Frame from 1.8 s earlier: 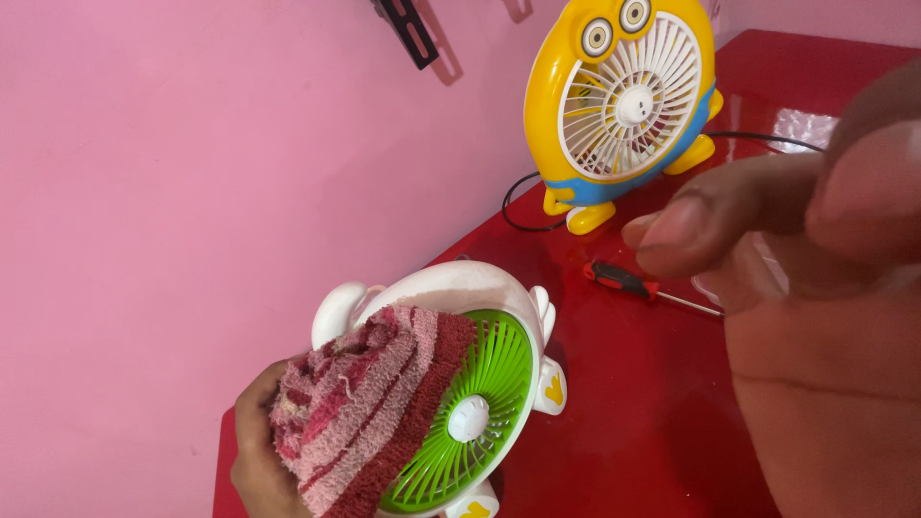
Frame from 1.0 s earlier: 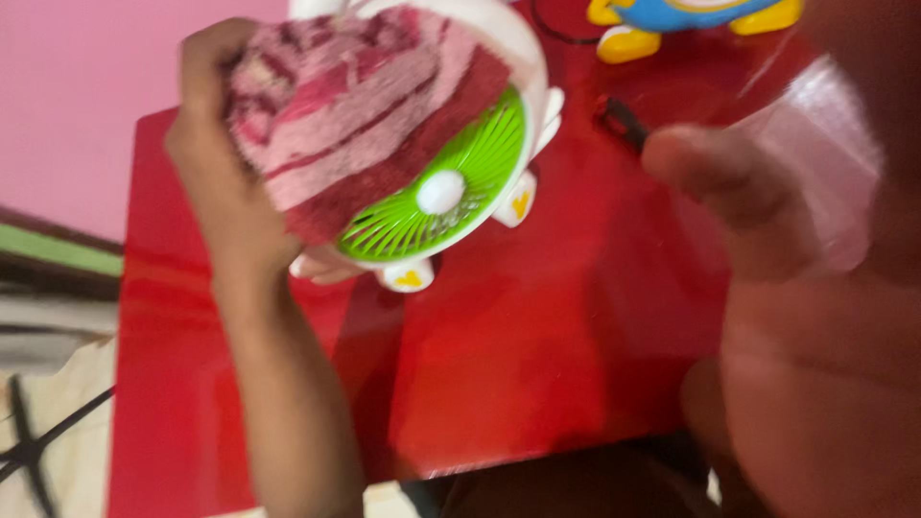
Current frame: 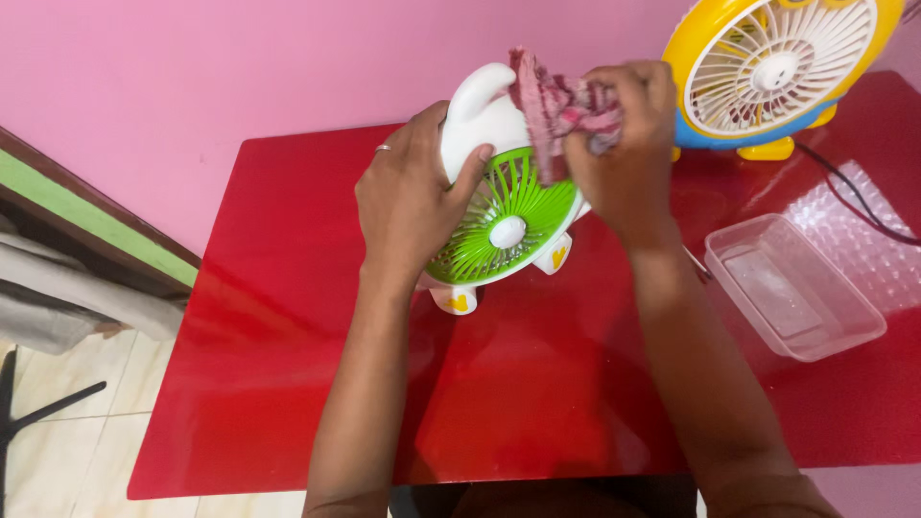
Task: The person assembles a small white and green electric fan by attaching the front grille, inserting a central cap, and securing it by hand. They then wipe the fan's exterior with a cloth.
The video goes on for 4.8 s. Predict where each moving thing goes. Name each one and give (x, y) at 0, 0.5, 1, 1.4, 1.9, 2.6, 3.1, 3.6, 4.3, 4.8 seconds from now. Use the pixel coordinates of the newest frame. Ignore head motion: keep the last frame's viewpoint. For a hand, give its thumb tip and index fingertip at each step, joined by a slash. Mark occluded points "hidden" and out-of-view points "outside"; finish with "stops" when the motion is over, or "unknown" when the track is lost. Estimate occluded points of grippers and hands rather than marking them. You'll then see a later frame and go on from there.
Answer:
white and green fan: (497, 199) (505, 197) (501, 200) (496, 197) (499, 196) (508, 194) (524, 198) stops
pink striped cloth: (561, 112) (571, 120) (530, 136) (544, 136) (495, 185) (577, 149) (623, 121) (554, 163) (543, 196) (578, 187)
left hand: (485, 151)/(446, 105) (480, 147)/(446, 106) (481, 147)/(446, 108) (474, 145)/(444, 112) (444, 137)/(413, 114) (485, 165)/(431, 113) (507, 170)/(464, 113) (499, 171)/(467, 108) stops
right hand: (570, 127)/(583, 75) (587, 110)/(588, 89) (531, 158)/(543, 99) (529, 154)/(561, 86) (490, 219)/(475, 187) (568, 154)/(577, 126) (622, 122)/(630, 95) (551, 162)/(560, 135) (534, 200)/(542, 175) (562, 181)/(571, 167)

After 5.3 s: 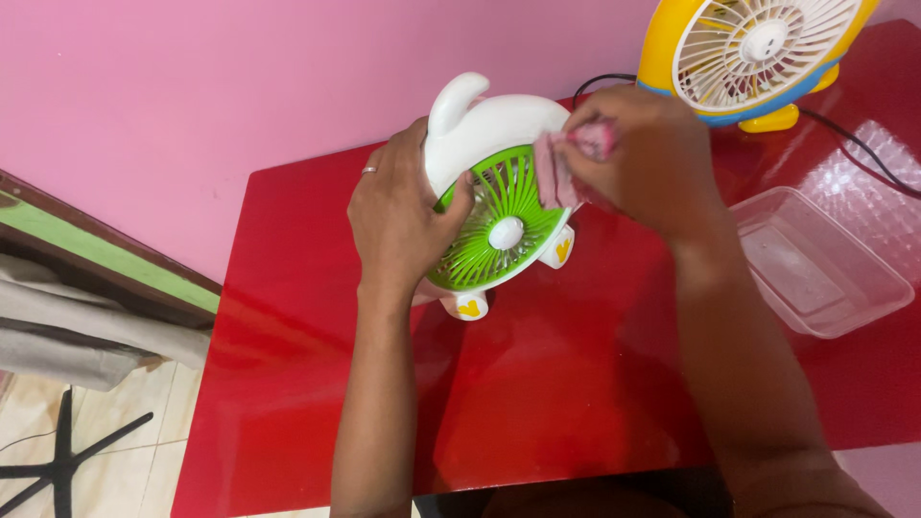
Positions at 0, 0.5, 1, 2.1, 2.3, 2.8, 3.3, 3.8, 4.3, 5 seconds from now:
white and green fan: (495, 201) (473, 192) (443, 180) (458, 176) (473, 181) (481, 178) (474, 173) (480, 160) (493, 196) (454, 195)
pink striped cloth: (573, 158) (545, 150) (495, 184) (515, 168) (535, 195) (504, 150) (506, 139) (547, 126) (571, 132) (513, 117)
left hand: (468, 175)/(431, 118) (427, 159)/(382, 115) (406, 151)/(348, 138) (443, 157)/(382, 128) (442, 158)/(406, 129) (441, 168)/(439, 121) (444, 178)/(444, 154) (481, 193)/(478, 172) (479, 205)/(449, 135) (399, 149)/(372, 121)
right hand: (561, 141)/(578, 125) (536, 151)/(539, 126) (491, 187)/(490, 167) (500, 181)/(511, 138) (507, 194)/(520, 142) (481, 180)/(499, 125) (496, 196)/(503, 121) (514, 167)/(533, 93) (539, 184)/(539, 111) (521, 159)/(506, 92)

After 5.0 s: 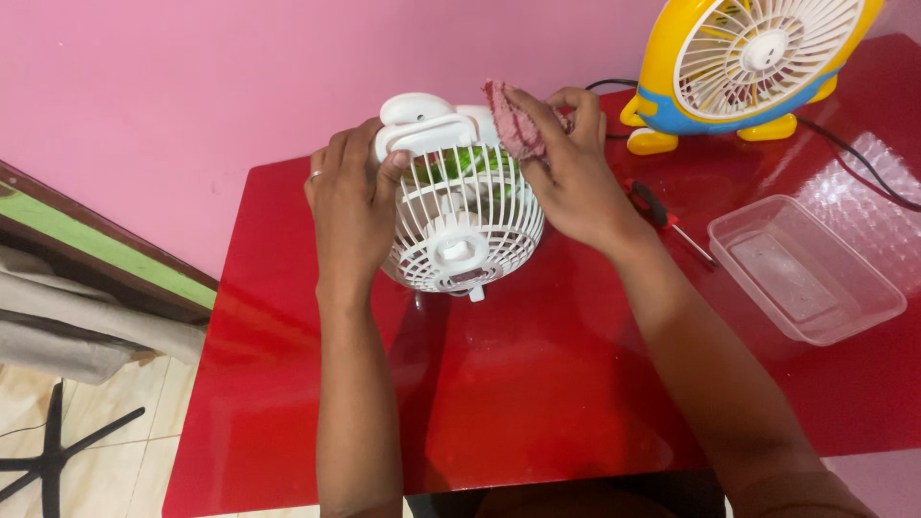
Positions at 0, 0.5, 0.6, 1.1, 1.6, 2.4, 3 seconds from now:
pink striped cloth: (521, 122) (480, 183) (482, 197) (504, 165) (524, 167) (531, 167) (553, 155)
left hand: (407, 151)/(380, 123) (417, 159)/(381, 135) (420, 160)/(381, 140) (429, 153)/(387, 148) (409, 143)/(388, 147) (433, 171)/(387, 149) (448, 195)/(391, 151)
right hand: (528, 164)/(515, 97) (513, 212)/(473, 173) (515, 224)/(468, 199) (517, 196)/(511, 169) (522, 198)/(500, 186) (528, 185)/(526, 123) (539, 168)/(547, 140)

